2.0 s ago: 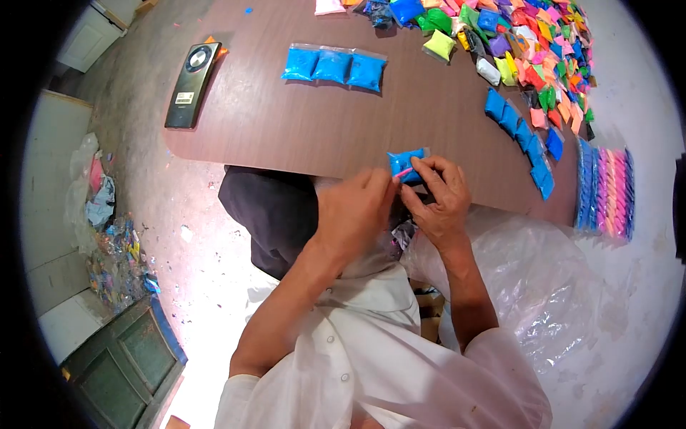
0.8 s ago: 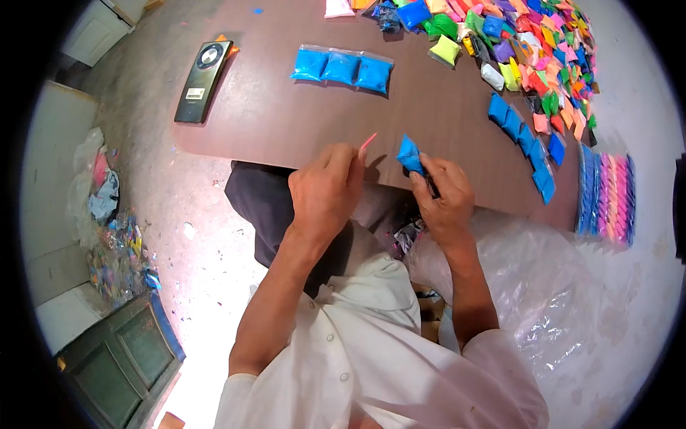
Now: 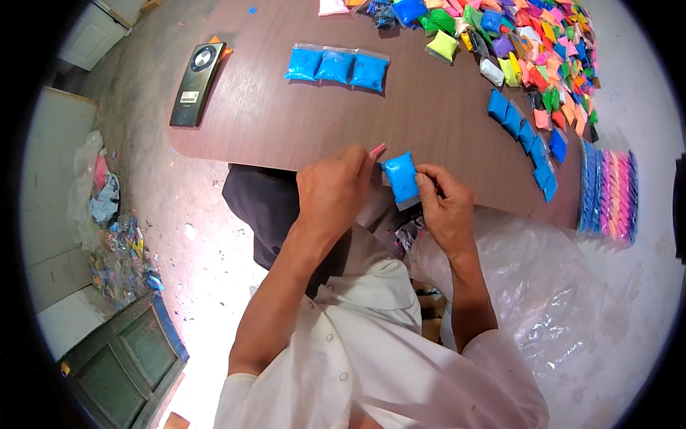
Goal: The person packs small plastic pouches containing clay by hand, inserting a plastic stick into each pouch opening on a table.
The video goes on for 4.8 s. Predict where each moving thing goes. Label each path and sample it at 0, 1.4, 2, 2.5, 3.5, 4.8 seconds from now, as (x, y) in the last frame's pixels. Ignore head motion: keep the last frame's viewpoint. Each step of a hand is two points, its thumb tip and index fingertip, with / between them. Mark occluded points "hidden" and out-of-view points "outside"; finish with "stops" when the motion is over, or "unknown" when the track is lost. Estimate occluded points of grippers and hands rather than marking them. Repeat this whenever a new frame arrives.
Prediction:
pink plastic stick: (373, 153) (281, 106) (267, 102) (272, 98) (276, 102) (383, 147)
blue clay pouch: (402, 178) (427, 171) (328, 57) (331, 60) (337, 66) (337, 66)
blue clay pouch: (497, 105) (497, 105) (497, 105) (497, 105) (489, 105) (395, 168)
left hand: (372, 159)/(363, 164) (279, 110)/(274, 114) (267, 108)/(264, 113) (269, 108)/(266, 110) (272, 108)/(270, 112) (377, 152)/(367, 155)
right hand: (419, 178)/(419, 170) (410, 190)/(429, 162) (317, 75)/(308, 48) (303, 71)/(296, 48) (478, 121)/(492, 101) (404, 195)/(405, 185)

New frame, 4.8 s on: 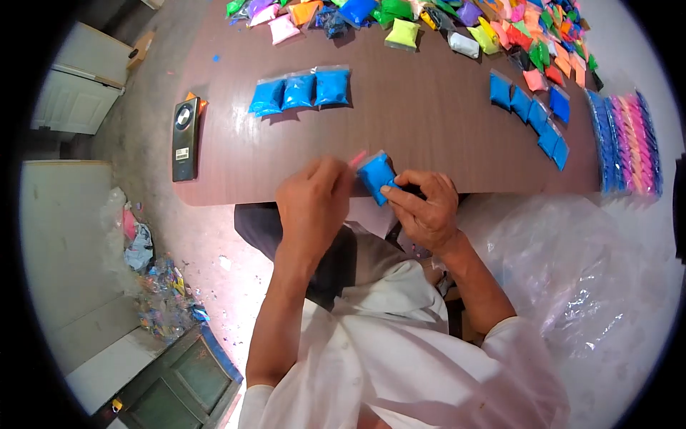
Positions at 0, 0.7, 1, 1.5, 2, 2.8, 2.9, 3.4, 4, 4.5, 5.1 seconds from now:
pink plastic stick: (355, 162) (375, 180) (379, 178) (383, 171) (365, 166) (349, 177) (367, 183) (355, 163) (375, 167) stops
blue clay pouch: (377, 177) (379, 178) (383, 185) (384, 187) (380, 185) (399, 181) (397, 180) (385, 180) (389, 180) stops
left hand: (350, 168)/(341, 173) (367, 189)/(359, 193) (371, 181)/(360, 186) (370, 172)/(362, 175) (354, 168)/(346, 171) (342, 183)/(335, 189) (360, 188)/(354, 193) (350, 172)/(343, 179) (356, 191)/(364, 171) (360, 192)/(368, 177) (357, 184)/(364, 173)
right hand: (393, 202)/(387, 193) (393, 200)/(389, 193) (400, 203)/(396, 197) (400, 203)/(395, 198) (403, 205)/(391, 194) (409, 182)/(412, 165) (412, 180)/(413, 166) (404, 178)/(398, 164) (391, 183)/(393, 160) stops

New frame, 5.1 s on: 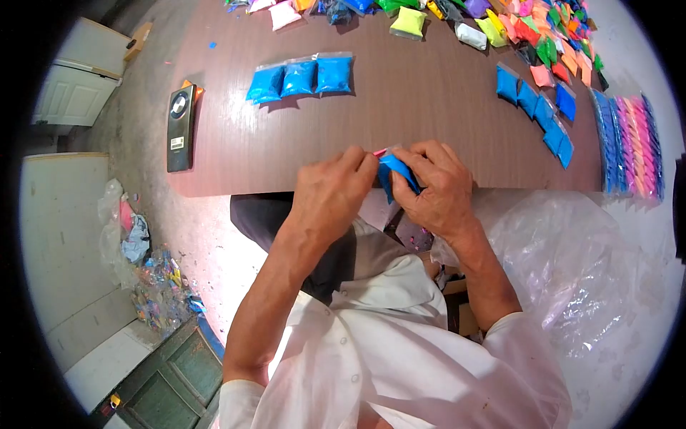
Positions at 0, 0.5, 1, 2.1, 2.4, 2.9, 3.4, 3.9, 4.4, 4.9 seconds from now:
pink plastic stick: (377, 154) (375, 152) (360, 165) (364, 155) (370, 171) (368, 171) (365, 152) (364, 172) stops
left hand: (358, 176)/(366, 164) (357, 177)/(367, 162) (342, 182)/(346, 173) (352, 177)/(354, 173) (354, 191)/(359, 182) (353, 190)/(355, 185) (351, 171)/(352, 168) (355, 179)/(356, 172) stops
right hand: (398, 175)/(399, 153) (398, 176)/(397, 153) (394, 184)/(390, 165) (390, 186)/(386, 162) stops

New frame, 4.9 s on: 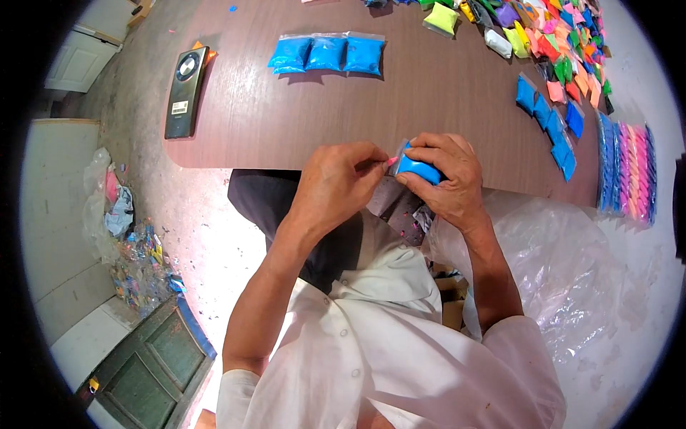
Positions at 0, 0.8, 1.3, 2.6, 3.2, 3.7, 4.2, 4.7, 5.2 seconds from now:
pink plastic stick: (390, 161) (390, 162) hidden (392, 158) (354, 137) (304, 117) (303, 116) (303, 116) (291, 125)
blue clay pouch: (418, 166) (418, 167) (418, 168) (420, 168) (425, 164) (415, 101) (446, 141) (435, 160) (417, 182)
left hand: (380, 166)/(381, 161) (381, 165)/(380, 161) (384, 159)/(380, 162) (383, 181)/(388, 170) (347, 145)/(343, 147) (297, 123)/(297, 122) (293, 125)/(293, 123) (293, 127)/(292, 125) (286, 134)/(279, 124)
right hand: (406, 178)/(411, 154) (405, 179)/(411, 156) (405, 176)/(410, 154) (403, 173)/(413, 154) (409, 173)/(419, 151) (402, 110)/(410, 92) (428, 147)/(438, 132) (442, 155)/(431, 140) (423, 171)/(414, 163)

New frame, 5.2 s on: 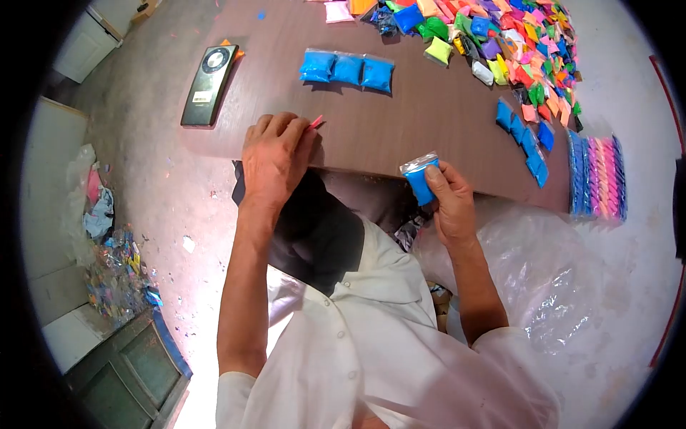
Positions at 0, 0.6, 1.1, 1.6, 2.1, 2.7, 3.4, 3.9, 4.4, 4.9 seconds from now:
pink plastic stick: (313, 125) (298, 139) stops
blue clay pouch: (421, 179) (447, 165) (455, 168) (391, 205) (389, 197) (386, 203) (364, 232) (344, 237) (325, 210) (315, 198)
left hand: (312, 130)/(308, 121) (368, 232)/(354, 221) (364, 229)/(349, 206) (378, 188)/(380, 190) (389, 198)/(389, 194) (385, 219)/(381, 209) (352, 238)/(355, 236) (328, 235)/(329, 230) (318, 220)/(311, 213) (298, 212)/(295, 212)
right hand: (428, 169)/(418, 164) (456, 151)/(444, 149) (465, 160)/(459, 153) (403, 192)/(395, 183) (401, 191)/(397, 181) (392, 204)/(393, 187) (378, 214)/(371, 203) (358, 208)/(342, 201) (335, 195)/(322, 184) (332, 185)/(322, 171)

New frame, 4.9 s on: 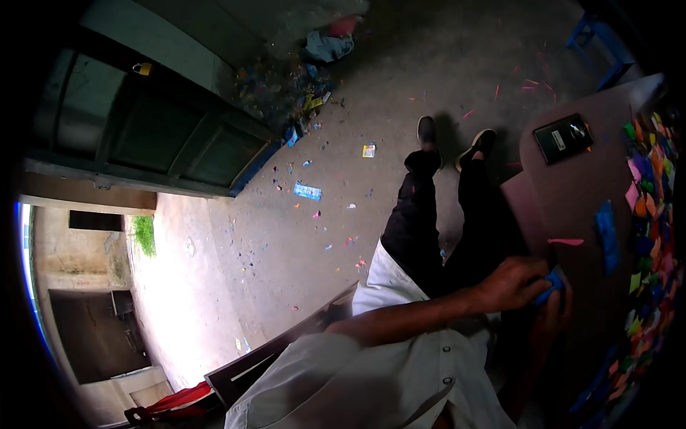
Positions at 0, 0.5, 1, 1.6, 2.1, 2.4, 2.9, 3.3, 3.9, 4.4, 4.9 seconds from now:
blue clay pouch: (550, 285) (552, 283) (555, 287) (565, 293) (562, 297) (557, 294) (559, 288) (560, 272) (583, 258) (583, 257) (574, 270)
left hand: (545, 284)/(541, 280) (542, 291)/(541, 282) (548, 302)/(549, 288) (556, 310)/(561, 292) (555, 305)/(560, 292) (552, 300)/(556, 293) (555, 287)/(556, 280) (563, 264)/(560, 261) (582, 264)/(576, 257) (582, 266)/(576, 252) (567, 281)/(562, 276)
right hand: (559, 291)/(558, 274) (562, 291)/(558, 276) (564, 297)/(561, 284) (569, 308)/(573, 292) (560, 309)/(567, 296) (557, 305)/(562, 291) (564, 292)/(566, 278) (566, 274)/(566, 262) (589, 266)/(586, 253) (589, 263)/(589, 251) (581, 277)/(585, 261)

